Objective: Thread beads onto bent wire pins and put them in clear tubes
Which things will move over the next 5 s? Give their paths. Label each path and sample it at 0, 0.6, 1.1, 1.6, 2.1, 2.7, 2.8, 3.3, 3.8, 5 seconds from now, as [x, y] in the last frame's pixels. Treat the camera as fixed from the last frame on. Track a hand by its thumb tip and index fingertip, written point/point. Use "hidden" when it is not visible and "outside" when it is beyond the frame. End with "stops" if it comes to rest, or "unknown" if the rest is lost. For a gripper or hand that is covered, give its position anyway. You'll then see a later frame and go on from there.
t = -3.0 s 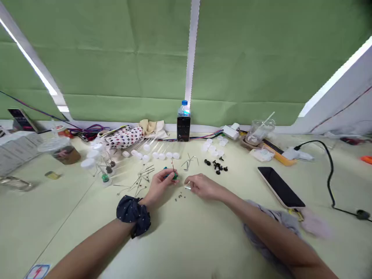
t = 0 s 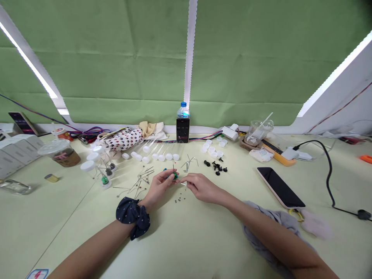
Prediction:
green bead on metal pin: [176, 176] [175, 177] [178, 177] [179, 178] [178, 179] [178, 180] [178, 180] [178, 180] stops
left hand: [174, 175]/[177, 170] [177, 180]/[179, 175] [177, 180]/[179, 174] [178, 181]/[178, 177] [179, 182]/[178, 178] [179, 183]/[178, 179] [179, 183]/[178, 179] [179, 185]/[177, 180] stops
right hand: [189, 185]/[178, 183] [188, 180]/[178, 178] [189, 179]/[179, 175] [188, 180]/[178, 177] [188, 180]/[179, 179] [188, 181]/[179, 180] [189, 181]/[179, 180] [186, 179]/[185, 182] stops

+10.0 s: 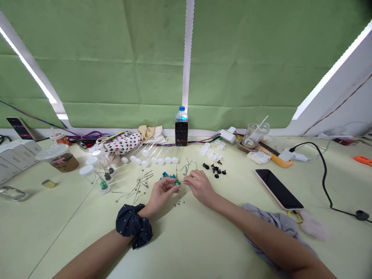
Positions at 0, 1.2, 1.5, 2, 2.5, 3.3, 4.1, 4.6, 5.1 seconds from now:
green bead on metal pin: [177, 183] [178, 183] [177, 183] [172, 177] [172, 176] [174, 178] [176, 179] stops
black flanged screw piece: [207, 167] [207, 167] [207, 167] [207, 167] [207, 167] hidden [182, 179] stops
left hand: [179, 186]/[177, 182] [179, 186]/[178, 182] [179, 187]/[179, 182] [173, 179]/[172, 175] [173, 178]/[173, 173] [172, 179]/[175, 175] [174, 182]/[175, 176] stops
right hand: [186, 181]/[184, 183] [184, 182]/[184, 186] [184, 183]/[184, 187] [185, 183]/[186, 186] [186, 185]/[188, 186] [206, 170]/[205, 169] [184, 183]/[180, 178] [184, 183]/[182, 177] [184, 183]/[184, 178]

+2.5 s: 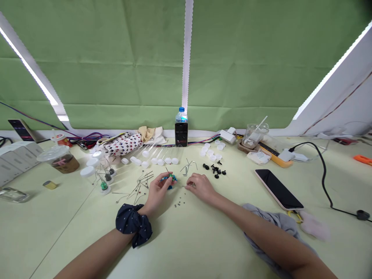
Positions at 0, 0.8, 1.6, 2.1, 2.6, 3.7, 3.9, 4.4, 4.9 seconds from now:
green bead on metal pin: [172, 177] [175, 179] [177, 179] [177, 180] stops
black flanged screw piece: [207, 167] hidden [182, 179] [182, 180] stops
left hand: [173, 179]/[174, 174] [172, 179]/[176, 175] [174, 182]/[175, 177] [175, 183]/[175, 177] [175, 183]/[176, 178] stops
right hand: [186, 186]/[188, 187] [206, 170]/[205, 169] [184, 183]/[180, 178] [184, 184]/[182, 178] [184, 183]/[184, 179] [185, 179]/[185, 180] [184, 181]/[184, 178] [185, 177]/[187, 189] [185, 175]/[187, 186]

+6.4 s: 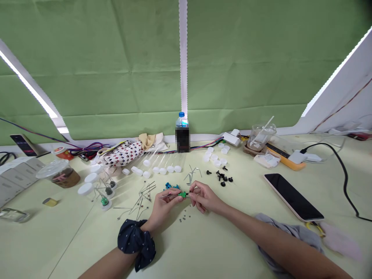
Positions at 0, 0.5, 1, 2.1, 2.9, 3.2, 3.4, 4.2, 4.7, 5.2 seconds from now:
right hand: [190, 194]/[192, 194] [190, 187]/[191, 194] [189, 193]/[192, 197] [188, 195]/[191, 198] [189, 196]/[186, 190] [190, 189]/[191, 202] [190, 191]/[191, 200] [187, 198]/[191, 200] [189, 195]/[186, 194] [188, 198]/[185, 192]

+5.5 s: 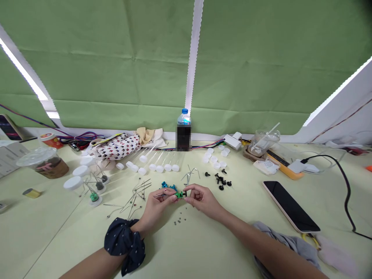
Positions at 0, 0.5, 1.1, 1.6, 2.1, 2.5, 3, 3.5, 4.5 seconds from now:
right hand: [186, 199]/[185, 194] [187, 197]/[188, 203] [188, 194]/[188, 197] [186, 197]/[188, 200] [186, 196]/[189, 199] [186, 198]/[187, 196] [185, 200]/[189, 204] [187, 195]/[189, 199] [185, 198]/[189, 203]

